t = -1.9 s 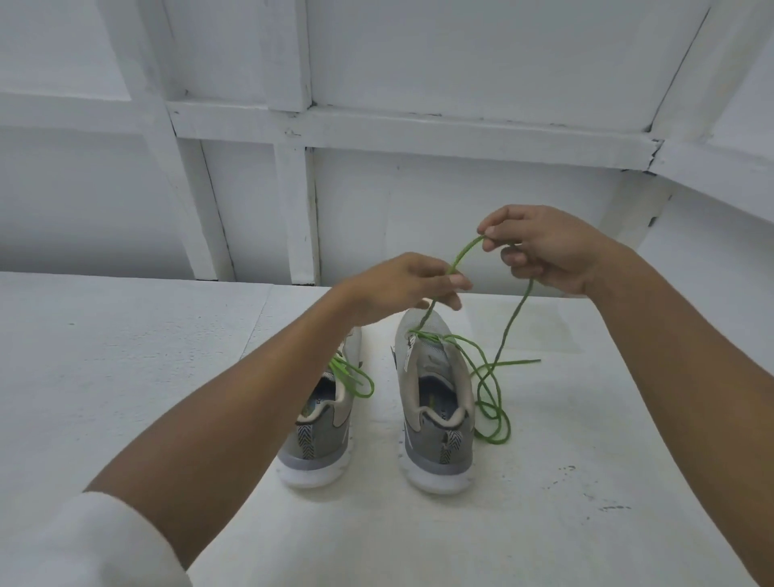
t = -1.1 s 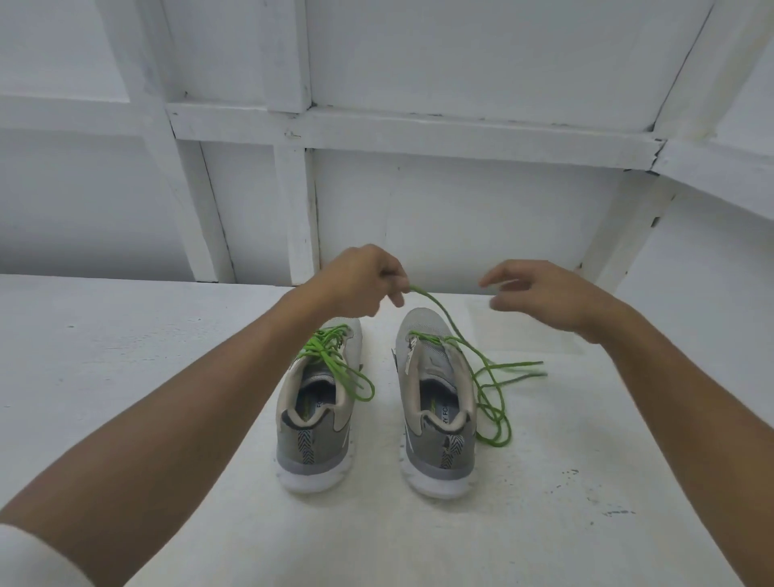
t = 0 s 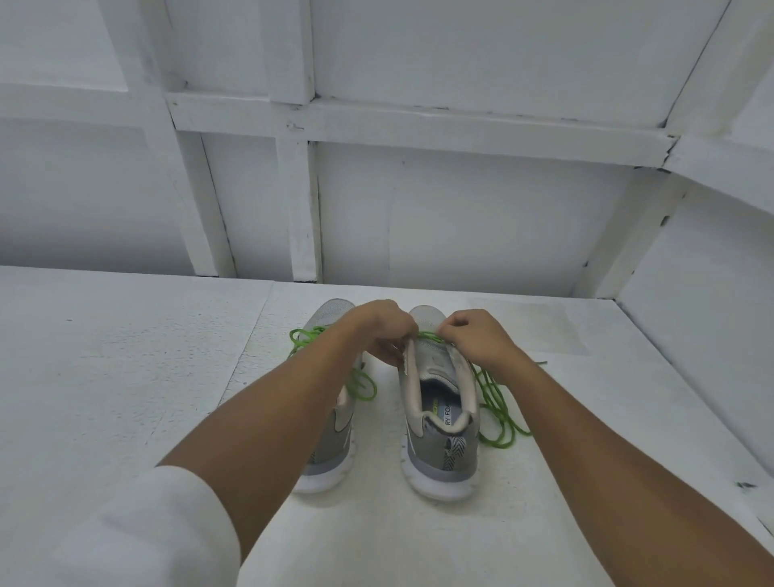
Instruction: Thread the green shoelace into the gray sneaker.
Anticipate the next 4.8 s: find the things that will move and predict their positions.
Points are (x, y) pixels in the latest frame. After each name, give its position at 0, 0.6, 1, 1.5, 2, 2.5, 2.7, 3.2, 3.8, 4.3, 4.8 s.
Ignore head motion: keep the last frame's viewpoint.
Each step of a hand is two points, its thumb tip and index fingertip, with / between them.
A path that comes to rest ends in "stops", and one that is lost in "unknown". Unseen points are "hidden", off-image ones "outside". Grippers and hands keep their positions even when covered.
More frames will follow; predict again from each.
green shoelace: (489, 390) (488, 394) (487, 395) (421, 332) (437, 338) (439, 335) (435, 334) (419, 332) (424, 333) (421, 333) (496, 416)
left hand: (409, 335)/(409, 342) (397, 339)/(407, 347) (398, 339)/(406, 349) (332, 232)/(334, 225) (393, 332)/(388, 326) (399, 316)/(408, 297) (392, 311)/(389, 309) (353, 256)/(351, 260) (446, 234)/(456, 239) (415, 288)/(415, 299) (432, 323)/(443, 327)
right hand: (442, 332)/(438, 339) (431, 337)/(431, 344) (429, 341)/(427, 347) (451, 342)/(462, 333) (459, 367)/(464, 375) (463, 366)/(465, 377) (465, 367)/(466, 378) (467, 366)/(466, 376) (466, 367)/(467, 376) (449, 340)/(453, 350) (461, 349)/(461, 357)

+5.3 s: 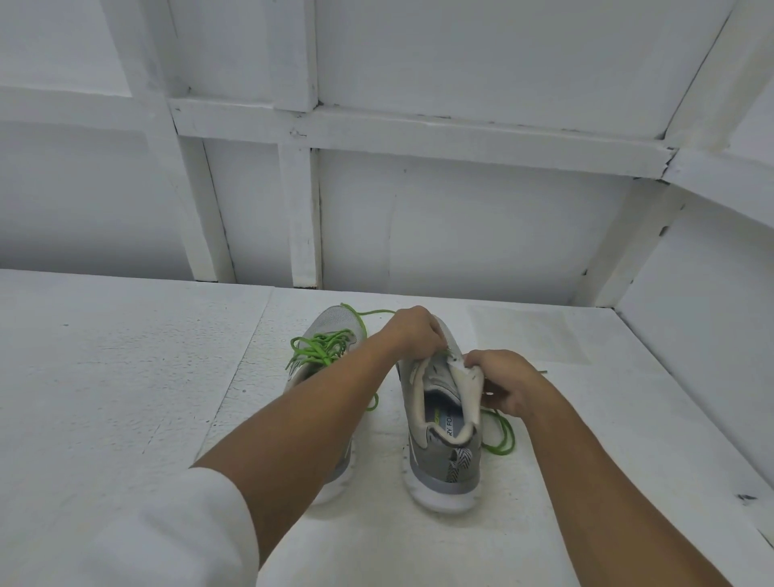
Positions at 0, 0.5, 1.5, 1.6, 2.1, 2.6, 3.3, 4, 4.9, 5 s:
green shoelace: (499, 431) (500, 431) (500, 431) (500, 431) (468, 345) (469, 344) (473, 336) (499, 338) (490, 389) (490, 389)
left hand: (436, 341)/(441, 344) (439, 344)/(441, 347) (448, 354)/(441, 347) (447, 349)/(443, 343) (428, 347)/(418, 357) (401, 343)/(410, 351) (399, 345)/(407, 350) (454, 340)/(473, 344) (471, 330)/(471, 336) (461, 338)/(462, 346)
right hand: (466, 368)/(464, 370) (466, 367)/(465, 369) (463, 363)/(462, 367) (461, 354)/(457, 362) (536, 253)/(536, 245) (495, 299)/(490, 306) (512, 286)/(512, 296) (512, 307)/(518, 321) (496, 367)/(497, 373) (500, 368)/(502, 374)

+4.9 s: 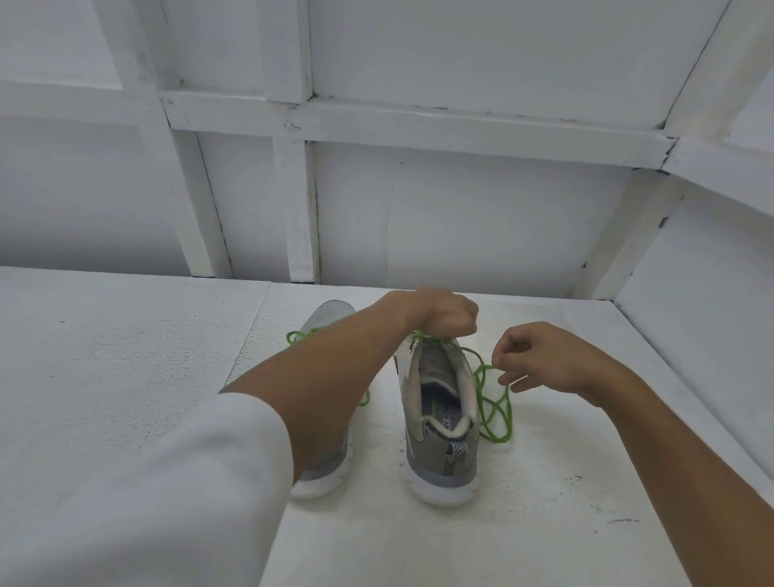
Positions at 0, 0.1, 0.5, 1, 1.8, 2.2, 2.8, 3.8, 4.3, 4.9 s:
green shoelace: (487, 381) (488, 382) (489, 363) (470, 338) (472, 332) (463, 346) (463, 349) (490, 384) (496, 424) (496, 426)
left hand: (468, 323)/(468, 329) (458, 330)/(459, 339) (483, 283)/(485, 287) (465, 279)/(469, 301) (274, 250)/(281, 258) (321, 237)/(322, 243) (454, 223)/(441, 224) (421, 337)/(410, 344) (399, 345)/(405, 349) (397, 346)/(407, 349)
right hand: (493, 360)/(494, 366) (497, 361)/(499, 366) (476, 327)/(470, 333) (524, 257)/(519, 270) (568, 300)/(570, 310) (522, 331)/(544, 356) (460, 264)/(452, 262) (444, 317)/(440, 327) (433, 338)/(429, 345) (428, 340)/(423, 346)

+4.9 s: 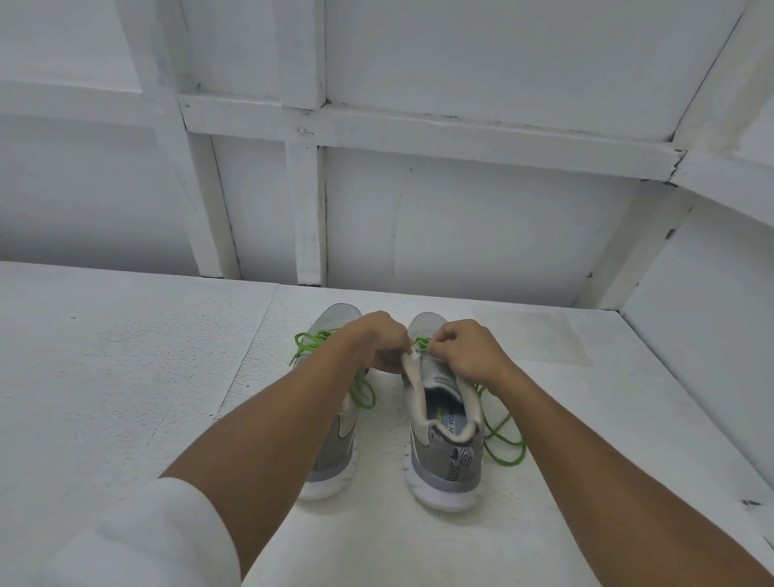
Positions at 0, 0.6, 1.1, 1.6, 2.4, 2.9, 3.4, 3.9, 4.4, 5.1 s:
green shoelace: (501, 433) (493, 441) (428, 343) (429, 344) (430, 344) (415, 339) (435, 346) (507, 442) stops
left hand: (403, 351)/(413, 353) (404, 348)/(414, 351) (290, 184)/(296, 175) (341, 218)/(337, 221) (391, 297)/(382, 298) (437, 251)/(454, 258) (445, 320)/(444, 326) (447, 349)/(447, 348) (451, 358)/(449, 353) (457, 349)/(458, 347)
right hand: (434, 345)/(429, 351) (428, 343)/(422, 348) (466, 388)/(481, 387) (467, 388)/(475, 396) (467, 390)/(475, 395) (467, 363)/(471, 368) (459, 355)/(471, 367) (471, 366)/(463, 368) (471, 365)/(463, 367) (468, 349)/(454, 359)

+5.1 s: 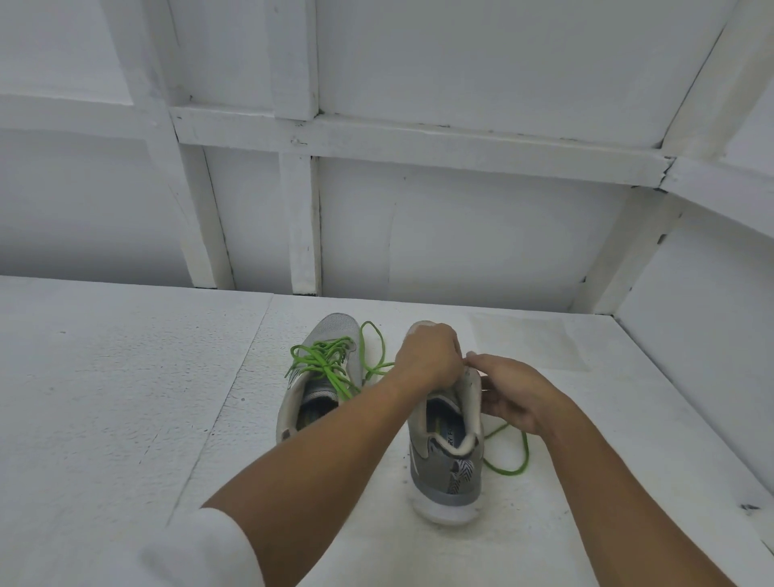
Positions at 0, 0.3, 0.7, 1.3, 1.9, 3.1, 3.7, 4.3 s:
green shoelace: (508, 453) (508, 451) (472, 360) (472, 359) (480, 358) (488, 367) (484, 360) (496, 372)
left hand: (454, 358)/(455, 356) (451, 357)/(451, 343) (425, 362)/(423, 357) (411, 362)/(423, 363) (411, 361)/(418, 359) (512, 262)/(522, 250) (462, 293)/(472, 267) (392, 296)/(407, 299)
right hand: (465, 358)/(452, 368) (471, 359)/(466, 372) (583, 274)/(587, 265) (562, 280)/(573, 284) (517, 330)/(527, 336) (483, 293)/(482, 299) (489, 247)/(494, 277) (520, 281)/(528, 304)

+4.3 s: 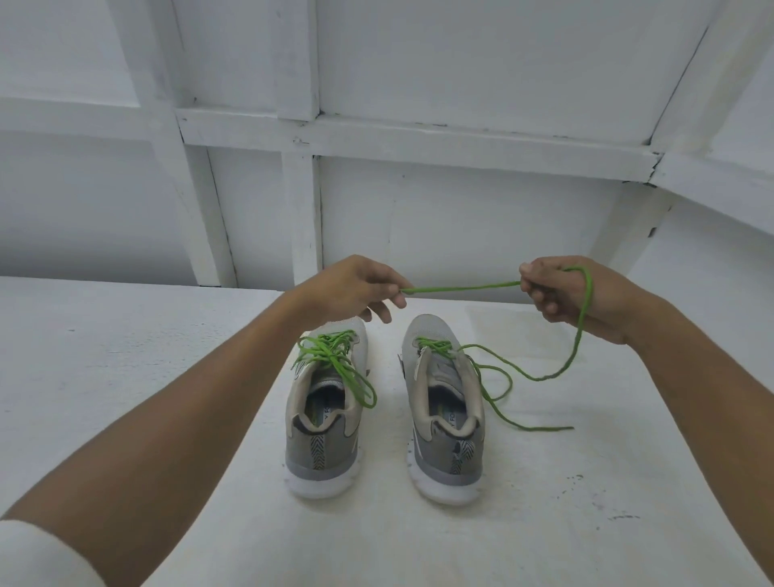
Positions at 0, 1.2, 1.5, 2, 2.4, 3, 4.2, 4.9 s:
green shoelace: (496, 357) (507, 411) (508, 415) (505, 418) (503, 415) hidden (423, 342) (425, 343)
left hand: (394, 287)/(410, 290) (434, 344)/(420, 347) (412, 347)/(418, 369) (398, 356)/(406, 372) (397, 357)/(404, 373) (400, 353)/(413, 359) (353, 243)/(349, 222) (377, 307)/(377, 309)
right hand: (517, 270)/(525, 292) (443, 339)/(440, 344) (440, 345)/(436, 350) (435, 346)/(432, 353) (431, 343)/(429, 349) (425, 348)/(423, 346) (468, 379)/(474, 391) (468, 379)/(474, 391)

